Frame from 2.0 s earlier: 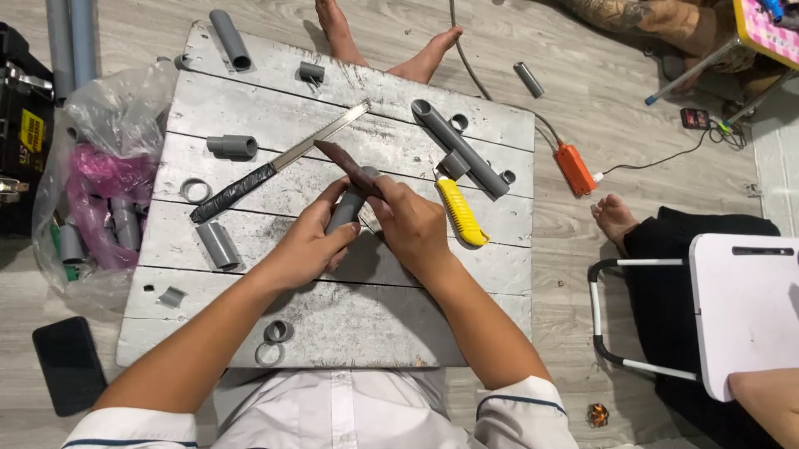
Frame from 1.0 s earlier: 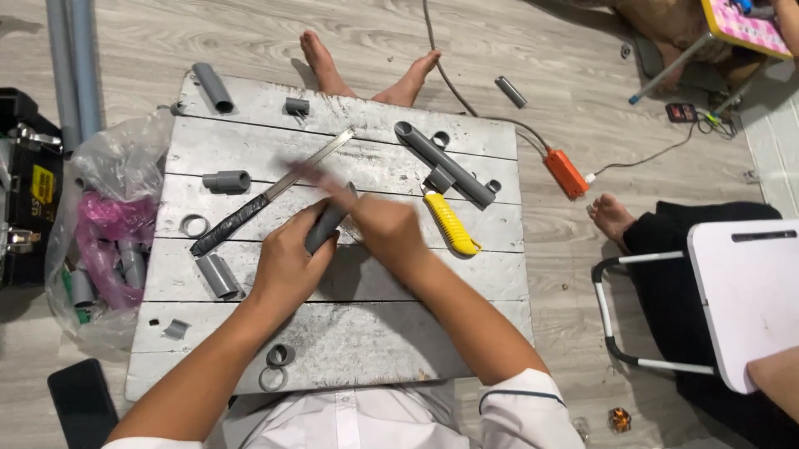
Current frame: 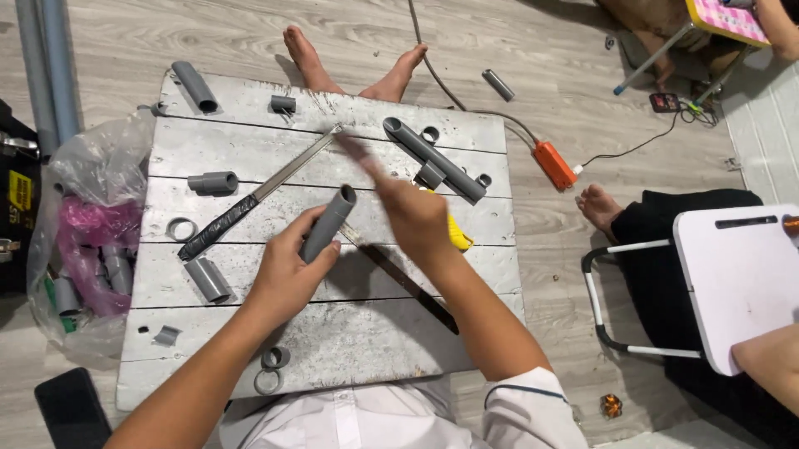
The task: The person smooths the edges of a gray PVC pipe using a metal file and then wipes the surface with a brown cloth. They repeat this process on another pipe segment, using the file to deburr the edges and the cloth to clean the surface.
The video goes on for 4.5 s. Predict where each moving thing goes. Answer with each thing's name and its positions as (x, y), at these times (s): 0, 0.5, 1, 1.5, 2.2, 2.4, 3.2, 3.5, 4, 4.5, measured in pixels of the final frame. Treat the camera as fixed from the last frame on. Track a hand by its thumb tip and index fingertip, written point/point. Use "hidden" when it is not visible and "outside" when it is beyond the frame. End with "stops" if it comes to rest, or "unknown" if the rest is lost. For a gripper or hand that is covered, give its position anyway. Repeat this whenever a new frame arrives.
gray PVC pipe segment with angled end: (327, 224) (336, 234) (339, 231) (338, 234) (339, 238) (333, 223) (335, 222) (318, 214) (316, 205) (337, 220)
folded brown sanding cloth: (362, 157) (319, 195) (303, 211) (332, 196) (406, 153) (373, 160) (398, 171) (379, 215) stops
yellow utility knife: (456, 232) (456, 232) (456, 232) (456, 232) (456, 232) (456, 232) (439, 211) (434, 205) (423, 209) (365, 237)
left hand: (336, 248)/(335, 213) (336, 258)/(337, 229) (336, 259)/(347, 232) (332, 261)/(338, 225) (338, 256)/(349, 216) (335, 238)/(338, 199) (335, 241)/(341, 206) (312, 219)/(329, 209) (320, 218)/(326, 192) (357, 242)/(346, 196)
right hand: (382, 185)/(362, 159) (352, 220)/(334, 198) (342, 235)/(317, 217) (367, 235)/(338, 191) (408, 165)/(406, 144) (394, 192)/(393, 168) (407, 193)/(413, 183) (425, 213)/(433, 204) (425, 225)/(432, 203) (361, 249)/(355, 230)

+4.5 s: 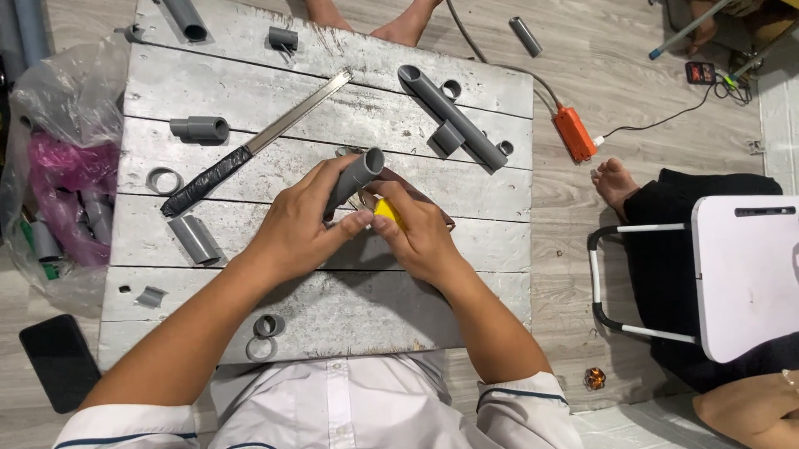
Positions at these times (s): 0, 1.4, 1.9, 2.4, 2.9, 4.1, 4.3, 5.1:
gray PVC pipe segment with angled end: (350, 183) (337, 172) (351, 187) (354, 183) (327, 157) (345, 199) (346, 202) (341, 178)
folded brown sanding cloth: (413, 193) (413, 193) (413, 193) (413, 193) (413, 193) (351, 157) (351, 168) (364, 141)
yellow utility knife: (386, 212) (404, 208) (395, 215) (394, 212) (433, 191) (467, 203) stops
left hand: (371, 211)/(361, 157) (338, 179)/(347, 161) (359, 195)/(359, 169) (371, 203)/(355, 165) (329, 165)/(331, 146) (353, 213)/(357, 182) (357, 212)/(361, 183) (351, 193)/(346, 160)
right hand: (376, 219)/(369, 195) (397, 210)/(387, 201) (385, 219)/(376, 208) (388, 213)/(376, 212) (417, 188)/(431, 180) (377, 168)/(386, 167) (379, 175)/(382, 171) (384, 142)/(364, 111)

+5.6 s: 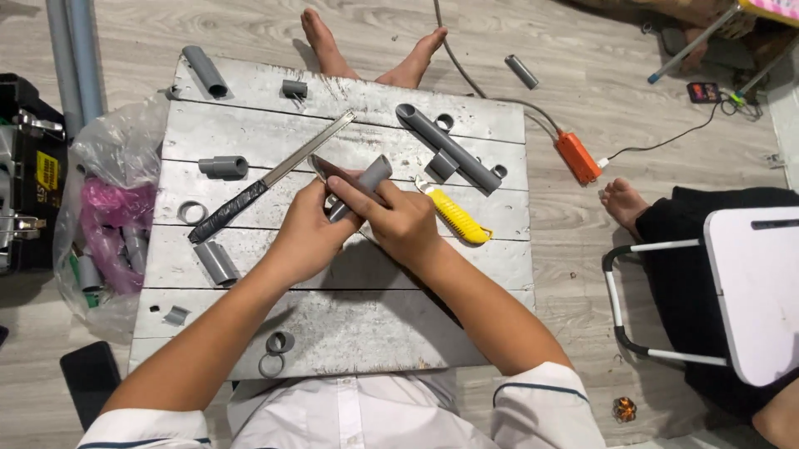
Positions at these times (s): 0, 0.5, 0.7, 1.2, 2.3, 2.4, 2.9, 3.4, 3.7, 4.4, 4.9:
gray PVC pipe segment with angled end: (360, 188) (366, 210) (364, 211) (367, 202) (352, 217) (354, 198) (358, 210) (364, 196) (359, 204) (361, 194) (349, 213)
folded brown sanding cloth: (337, 173) (365, 163) (360, 160) (336, 189) (343, 174) (322, 187) (356, 162) (339, 182) (364, 152) (329, 189) (359, 176)
left hand: (361, 211)/(360, 191) (366, 237)/(374, 199) (364, 235)/(373, 201) (356, 236)/(363, 216) (353, 240)/(356, 204) (345, 235)/(346, 206) (360, 235)/(359, 199) (353, 233)/(355, 201) (361, 228)/(363, 195) stops
right hand: (365, 187)/(321, 176) (397, 184)/(374, 160) (396, 184)/(367, 161) (369, 209)/(344, 193) (377, 187)/(354, 170) (351, 207)/(328, 190) (383, 179)/(365, 159) (363, 204)/(341, 186) (386, 166)/(368, 144) (365, 197)/(345, 182) (372, 179)/(344, 168)

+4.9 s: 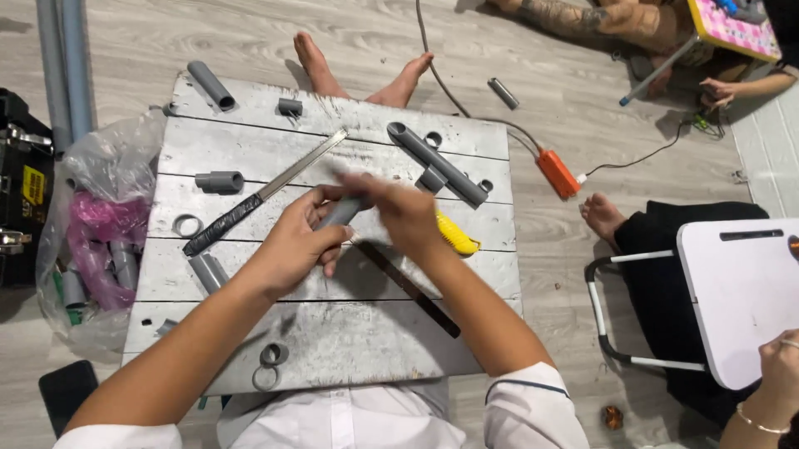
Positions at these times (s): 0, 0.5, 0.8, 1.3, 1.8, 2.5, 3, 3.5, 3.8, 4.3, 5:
gray PVC pipe segment with angled end: (337, 220) (341, 209) (342, 206) (338, 221) (345, 207) (333, 223) (334, 239) (302, 213) (297, 216) (305, 225) (305, 239)
folded brown sanding cloth: (346, 177) (338, 189) (322, 200) (339, 181) (312, 209) (336, 181) (408, 172) (437, 194) (408, 203) (387, 231) (378, 232)
left hand: (348, 234)/(351, 200) (346, 232)/(352, 196) (342, 233)/(350, 210) (345, 241)/(350, 201) (344, 237)/(351, 197) (340, 244)/(349, 202) (332, 263)/(344, 227) (308, 229)/(306, 198) (306, 223)/(309, 207) (316, 230)/(315, 212) (319, 246)/(316, 225)
right hand: (358, 185)/(332, 175) (359, 202)/(340, 183) (350, 198)/(319, 191) (357, 188)/(334, 175) (346, 213)/(322, 195) (356, 203)/(343, 180) (417, 180)/(410, 162) (437, 178)/(440, 163) (408, 191)/(394, 179) (386, 213)/(389, 189) (350, 225)/(363, 205)

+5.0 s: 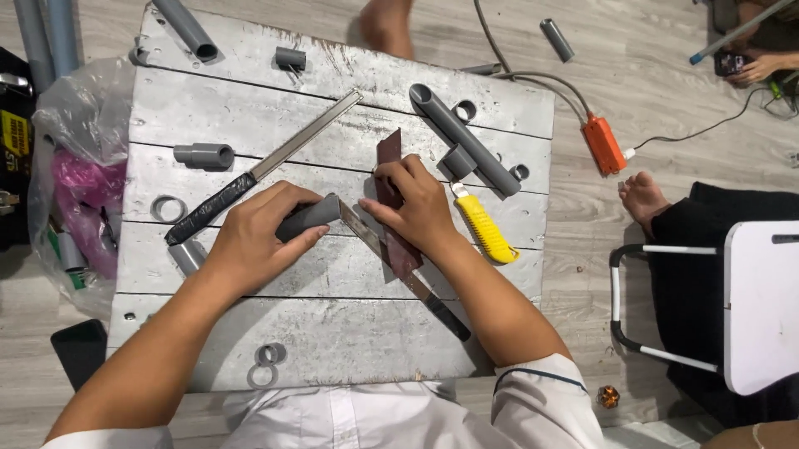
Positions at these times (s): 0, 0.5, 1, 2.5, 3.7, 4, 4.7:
gray PVC pipe segment with angled end: (306, 218) (306, 223) (423, 245) (327, 214) (346, 208) (352, 210) (345, 208)
folded brown sanding cloth: (393, 203) (384, 206) (377, 185) stops
thin hacksaw blade with short black grip: (398, 267) (398, 267) (398, 267) (406, 212) (372, 219) (361, 205) (372, 230)
left hand: (322, 227)/(320, 201) (318, 230)/(314, 204) (372, 240)/(373, 243) (331, 221)/(324, 198) (349, 212)/(342, 203) (352, 219)/(346, 208) (346, 214)/(340, 203)
right hand: (361, 197)/(377, 175) (393, 194)/(393, 178) (413, 254)/(418, 229) (442, 285)/(443, 274) (415, 282)/(418, 290) (408, 261)/(408, 272) (413, 282)/(416, 293)

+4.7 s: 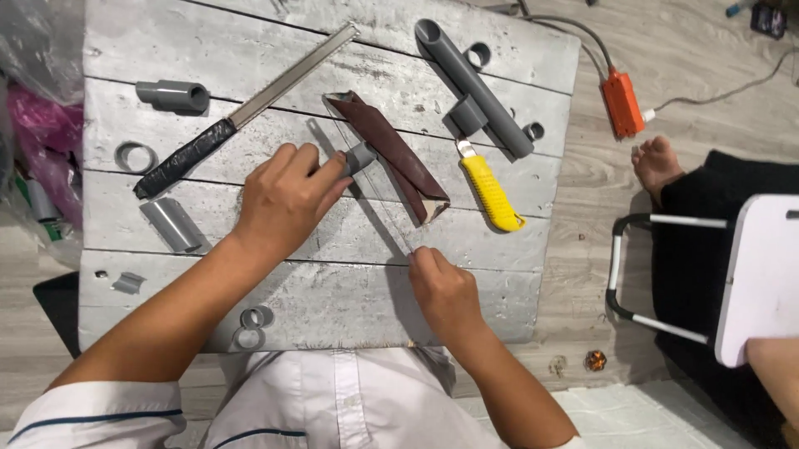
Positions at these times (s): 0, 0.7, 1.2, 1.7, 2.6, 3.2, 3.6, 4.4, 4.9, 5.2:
gray PVC pipe segment with angled end: (343, 167) (342, 164) (337, 162) (336, 162) (327, 161) (337, 172) (327, 154) (321, 148) stops
thin hacksaw blade with short black grip: (373, 195) (343, 135) (335, 130) (344, 143) (332, 133) (334, 126) (336, 124) (358, 168) (348, 157) (323, 120)
left hand: (344, 174)/(338, 160) (343, 171)/(336, 155) (339, 169)/(332, 153) (338, 167)/(328, 154) (336, 170)/(325, 151) (345, 178)/(334, 159) (338, 157)/(327, 148) (331, 156)/(314, 143) stops
right hand: (415, 254)/(417, 267) (389, 198)/(391, 208) (380, 199)/(384, 209) (391, 216)/(395, 221) (378, 202)/(381, 203) (375, 202)/(379, 210) (390, 204)/(394, 214) (403, 246)/(406, 250) (395, 238)/(397, 242) (380, 201)/(383, 206)

